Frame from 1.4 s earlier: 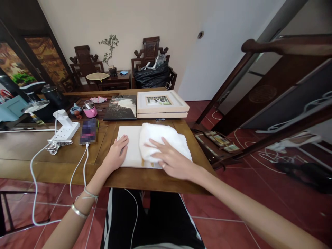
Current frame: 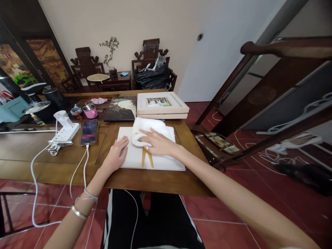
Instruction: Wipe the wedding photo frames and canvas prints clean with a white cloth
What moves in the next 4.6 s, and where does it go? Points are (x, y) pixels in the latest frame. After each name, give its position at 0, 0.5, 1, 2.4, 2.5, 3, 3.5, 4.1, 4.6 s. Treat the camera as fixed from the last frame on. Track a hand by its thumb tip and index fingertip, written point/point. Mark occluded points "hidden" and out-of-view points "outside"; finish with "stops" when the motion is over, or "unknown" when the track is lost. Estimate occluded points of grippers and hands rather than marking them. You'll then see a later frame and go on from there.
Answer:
white cloth: (152, 133) (153, 161) (144, 131) (149, 160) (151, 150) (135, 128) (173, 132) (168, 133) (175, 149)
left hand: (128, 147)/(132, 140) (127, 146)/(130, 139) (127, 146)/(130, 138) (119, 139)/(123, 132) (123, 142)/(125, 134) (127, 146)/(131, 141) stops
right hand: (147, 147)/(136, 143) (147, 187)/(136, 182) (139, 144)/(130, 141) (143, 181)/(133, 178) (146, 168)/(137, 166) (125, 133)/(119, 134) (169, 137)/(160, 137) (171, 140)/(161, 139) (182, 163)/(171, 163)

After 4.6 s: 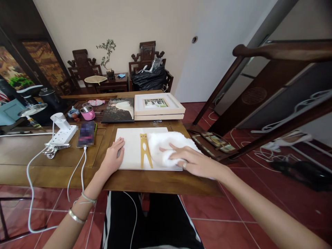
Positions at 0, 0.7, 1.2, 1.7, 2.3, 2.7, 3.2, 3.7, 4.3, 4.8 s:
white cloth: (172, 149) (163, 132) (173, 162) (154, 137) (153, 139) (155, 149) (151, 136) (153, 163) (139, 139) (147, 147)
left hand: (125, 148)/(128, 142) (124, 148)/(128, 142) (124, 148)/(128, 142) (125, 148)/(128, 141) (125, 148)/(128, 141) (125, 148)/(128, 141) (125, 148)/(128, 141) (125, 148)/(129, 141) (115, 140)/(119, 134) (124, 145)/(127, 139)
right hand: (179, 163)/(168, 163) (161, 142)/(151, 139) (177, 180)/(164, 177) (146, 150)/(137, 147) (150, 153)/(138, 151) (153, 169)/(137, 166) (146, 149)/(134, 146) (154, 187)/(136, 184) (133, 157)/(124, 152) (144, 163)/(133, 161)

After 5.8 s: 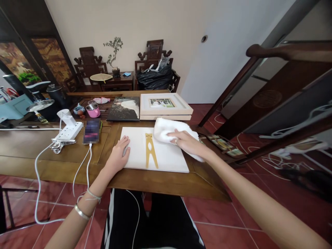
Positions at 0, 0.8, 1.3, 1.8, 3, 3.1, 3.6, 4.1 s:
white cloth: (175, 133) (171, 131) (180, 158) (169, 138) (167, 168) (166, 160) (160, 137) (160, 148)
right hand: (173, 141)/(164, 138) (172, 136)/(164, 137) (187, 174)/(174, 170) (168, 148)/(157, 150) (171, 192)/(152, 190) (167, 180)/(150, 178) (155, 150)/(144, 149) (158, 164)/(144, 163)

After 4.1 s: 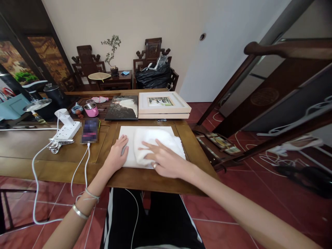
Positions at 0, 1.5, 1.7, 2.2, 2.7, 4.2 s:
white cloth: (158, 147) (155, 168) (154, 152) (145, 144) (145, 132) (169, 128)
left hand: (128, 147)/(131, 139) (127, 147)/(132, 139) (127, 146)/(131, 139) (125, 144)/(125, 129) (130, 147)/(135, 141) (129, 149)/(132, 140)
right hand: (156, 163)/(142, 162) (154, 194)/(138, 190) (151, 169)/(138, 167) (135, 164)/(125, 159) (137, 141)/(133, 141) (166, 133)/(159, 135)

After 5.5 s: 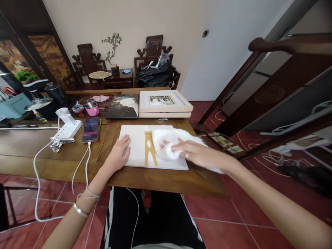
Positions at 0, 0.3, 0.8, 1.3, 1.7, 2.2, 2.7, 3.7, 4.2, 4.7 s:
white cloth: (177, 145) (181, 159) (161, 133) (162, 152) (156, 134) (155, 148) (155, 147) (150, 155) (133, 128) (172, 128)
left hand: (130, 148)/(133, 139) (129, 148)/(133, 139) (130, 148)/(134, 139) (130, 147)/(133, 139) (130, 147)/(133, 139) (130, 148)/(133, 139) (129, 148)/(133, 139) (126, 141)/(127, 132) (129, 144)/(133, 140) (129, 144)/(133, 140)
right hand: (179, 155)/(168, 154) (186, 171)/(172, 169) (154, 139)/(146, 142) (160, 163)/(149, 167) (148, 144)/(141, 145) (150, 159)/(143, 162) (147, 158)/(141, 162) (149, 166)/(145, 173) (128, 125)/(125, 130) (165, 125)/(159, 124)

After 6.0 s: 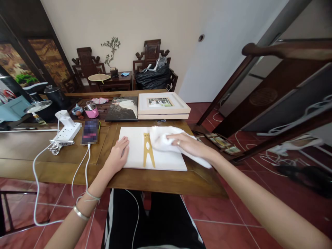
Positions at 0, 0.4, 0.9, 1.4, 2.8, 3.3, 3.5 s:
white cloth: (173, 140) (172, 140) (171, 141) (162, 155) (159, 142) (160, 163) (160, 150)
right hand: (172, 143)/(163, 141) (169, 145)/(162, 147) (171, 143)/(162, 141) (158, 166)/(148, 169) (158, 152)/(144, 145) (173, 185)/(148, 184) (172, 168)/(150, 167)

